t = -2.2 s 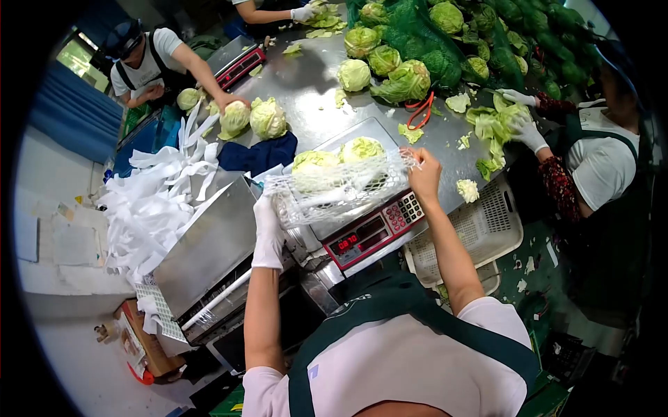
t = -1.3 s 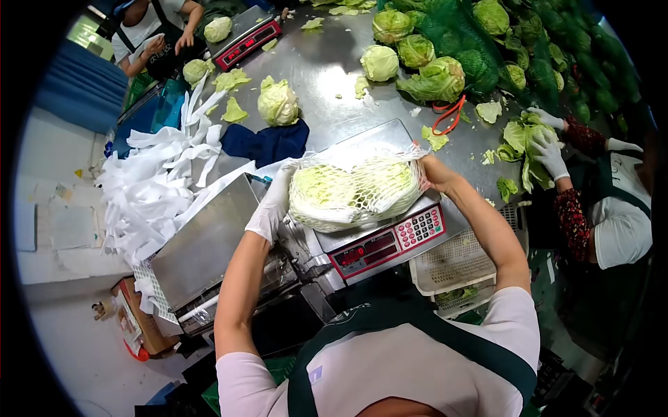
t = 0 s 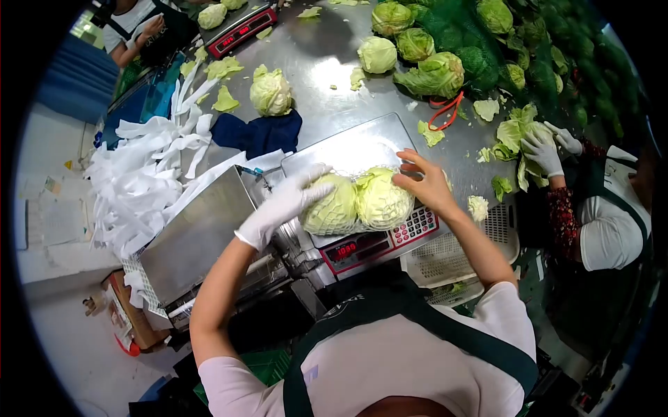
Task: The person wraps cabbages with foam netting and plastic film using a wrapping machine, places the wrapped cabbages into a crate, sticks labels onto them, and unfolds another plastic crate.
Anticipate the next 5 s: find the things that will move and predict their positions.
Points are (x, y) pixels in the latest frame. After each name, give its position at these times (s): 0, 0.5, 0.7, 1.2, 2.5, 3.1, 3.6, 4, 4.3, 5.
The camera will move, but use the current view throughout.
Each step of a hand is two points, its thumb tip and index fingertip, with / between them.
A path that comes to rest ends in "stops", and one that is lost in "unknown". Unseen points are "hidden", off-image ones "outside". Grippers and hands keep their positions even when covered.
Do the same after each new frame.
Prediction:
pair of cabbages: (356, 202) (352, 199) (351, 198) (350, 199) (253, 202) (175, 255) stops
white foam net: (350, 211) (343, 206) (344, 204) (345, 203) (266, 189) (186, 245) (188, 243) (175, 254) stops
clear plastic film: hidden hidden hidden hidden hidden hidden hidden (196, 300) (205, 292) (113, 280)
left hand: (331, 183)/(327, 165) (365, 174)/(373, 161) (365, 156)/(371, 151) (348, 173)/(349, 169) (259, 253)/(208, 198) (153, 271)/(158, 265) (148, 254)/(150, 246) (168, 307)/(173, 301) (187, 306)/(186, 301) (82, 294)/(82, 282)

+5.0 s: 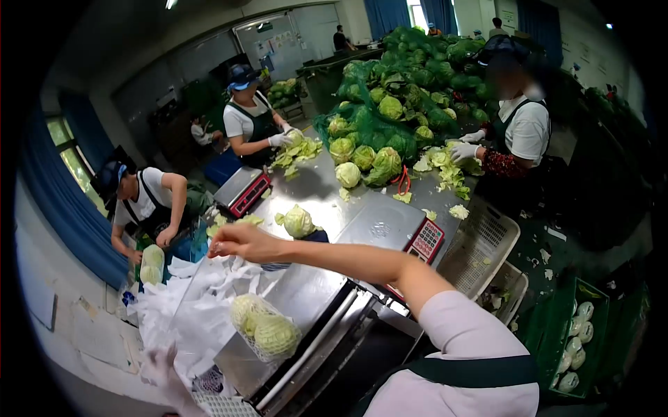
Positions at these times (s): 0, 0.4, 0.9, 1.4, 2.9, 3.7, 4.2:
pair of cabbages: (264, 326) (267, 327) (266, 327) (262, 325) (363, 393) (374, 392) (388, 375)
white foam net: (266, 329) (267, 331) (266, 329) (263, 327) (365, 392) (375, 391) (389, 374)
clear plastic film: (224, 308) (271, 329) (269, 327) (261, 325) (333, 383) (361, 390) (375, 372)
left hand: (159, 350)/(159, 341) (251, 337)/(248, 321) (285, 346)/(253, 321) (246, 336)/(232, 324) (347, 402)/(356, 402) outside (354, 385)/(352, 383)
right hand: (219, 245)/(215, 247) (285, 325)/(256, 295) (305, 336)/(262, 307) (269, 310)/(281, 305) (351, 375)/(370, 382) (383, 353)/(404, 353) (372, 352)/(377, 349)

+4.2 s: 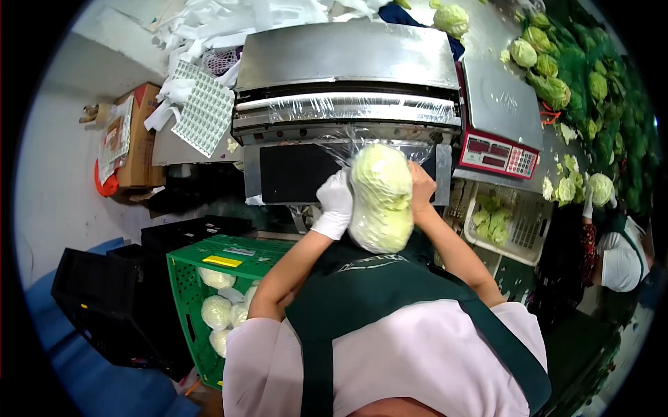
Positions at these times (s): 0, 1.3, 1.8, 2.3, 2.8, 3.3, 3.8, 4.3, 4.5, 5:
pair of cabbages: (380, 198) (376, 340) (289, 352) (233, 324) (260, 280) stops
white foam net: (380, 198) (376, 339) (289, 350) (234, 320) (261, 279) hidden hidden hidden hidden hidden
clear plastic film: (376, 182) (358, 332) (286, 350) (234, 320) (261, 279) hidden hidden hidden hidden hidden
film-wrapped cabbage: hidden (262, 303) (262, 303) (261, 302) (270, 321) stops
strip of product labels: hidden hidden hidden hidden hidden (208, 211) (243, 173) (282, 279) (279, 318) outside
left hand: (346, 172)/(346, 168) (314, 340)/(317, 337) (280, 338)/(271, 327) (263, 281)/(249, 278) (270, 318)/(261, 312) (206, 239)/(206, 229) (245, 170)/(247, 170) (282, 274)/(284, 276) (293, 329)/(281, 318) outside
right hand: (398, 165)/(404, 168) (404, 323)/(375, 303) (281, 368)/(258, 335) (219, 325)/(216, 297) (253, 285)/(249, 259) (260, 315)/(250, 307) (293, 252)/(289, 246) (270, 278)/(271, 274) (268, 309)/(269, 306) (203, 271)/(192, 263)

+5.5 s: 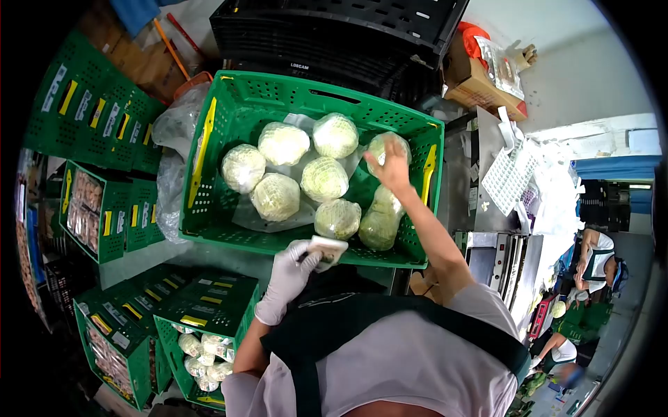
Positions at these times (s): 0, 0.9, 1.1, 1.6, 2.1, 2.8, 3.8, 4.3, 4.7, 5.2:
strip of product labels: (327, 250) (300, 254) (292, 241) (276, 218) (275, 231) (241, 246) (251, 247) (251, 284) (263, 269) (295, 250)
left hand: (320, 254)/(321, 241) (303, 254)/(304, 243) (294, 238)/(297, 226) (286, 235)/(276, 222) (261, 238)/(268, 242) (244, 254)/(240, 251) (252, 250)/(241, 232) (251, 289)/(248, 284) (260, 275)/(259, 269) (295, 254)/(288, 249)
right hand: (365, 154)/(385, 133) (319, 128)/(334, 103) (316, 141)/(328, 116) (285, 167)/(284, 168) (265, 148)/(270, 122) (241, 150)/(247, 150) (258, 255)/(269, 251) (278, 197)/(294, 188) (263, 205)/(260, 180) (298, 233)/(309, 235)

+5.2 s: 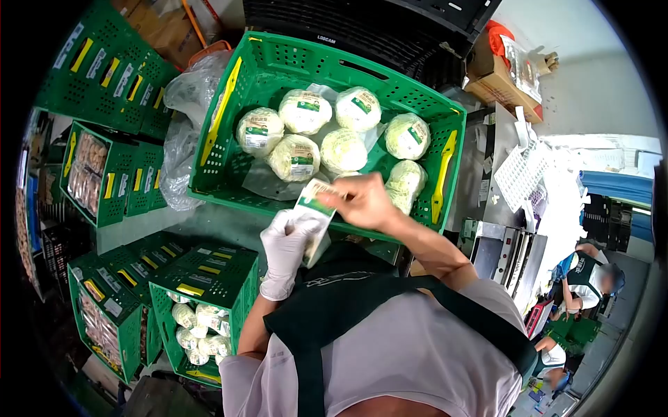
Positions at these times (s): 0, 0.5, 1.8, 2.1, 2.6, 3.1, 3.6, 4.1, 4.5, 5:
strip of product labels: (314, 214) (287, 212) (321, 193) (212, 256) (249, 231) (322, 200) (365, 223) (324, 215) (343, 219) (441, 216)
left hand: (313, 218)/(305, 213) (280, 226)/(282, 227) (241, 209)/(244, 206) (151, 241)/(148, 224) (242, 223)/(239, 210) (273, 168)/(273, 146) (359, 216)/(356, 207) (320, 219)/(323, 209) (339, 222)/(340, 214) (451, 205)/(445, 196)
right hand: (321, 194)/(331, 199) (342, 146)/(370, 138) (395, 180)/(398, 174) (396, 161)/(398, 154) (341, 202)/(341, 179) (343, 236)/(335, 224) (378, 229)/(388, 221) (399, 196)/(410, 188) (396, 204)/(407, 180) (442, 246)/(436, 244)

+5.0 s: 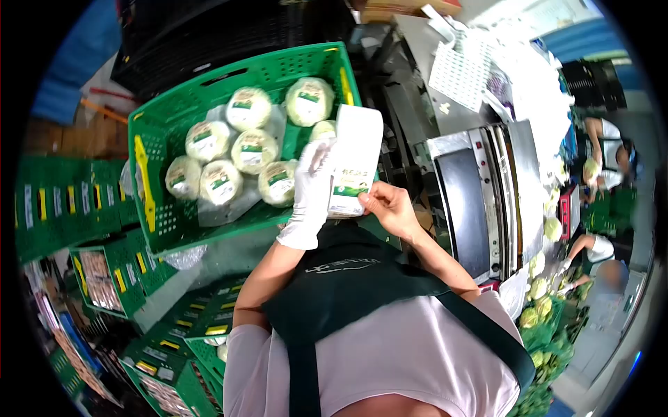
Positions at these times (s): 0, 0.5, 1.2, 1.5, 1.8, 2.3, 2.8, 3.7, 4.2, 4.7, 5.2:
strip of product labels: (354, 162) (425, 169) (424, 126) stops
sheet of small green stickers: (459, 75) (459, 75) (459, 75) (464, 78) (488, 62) (384, 85) (266, 175) (250, 206) (219, 216) (215, 215) (201, 230)
left hand: (334, 148)/(330, 143) (439, 158)/(443, 145) (446, 111)/(429, 104) (446, 66)/(438, 60) (471, 52)/(469, 49) (338, 122)/(320, 100) (232, 169)/(230, 157) (210, 178)/(214, 176) (173, 204)/(181, 210) (173, 211)/(181, 219) (163, 229)/(173, 238)
right hand: (361, 195)/(358, 195) (445, 193)/(449, 182) (448, 205)/(447, 200) (451, 200)/(450, 196) (470, 185)/(471, 179) (429, 102)/(438, 88) (297, 155)/(293, 128) (228, 163)/(236, 158) (321, 92)/(323, 95) (326, 97)/(336, 101) (254, 98)/(264, 92)

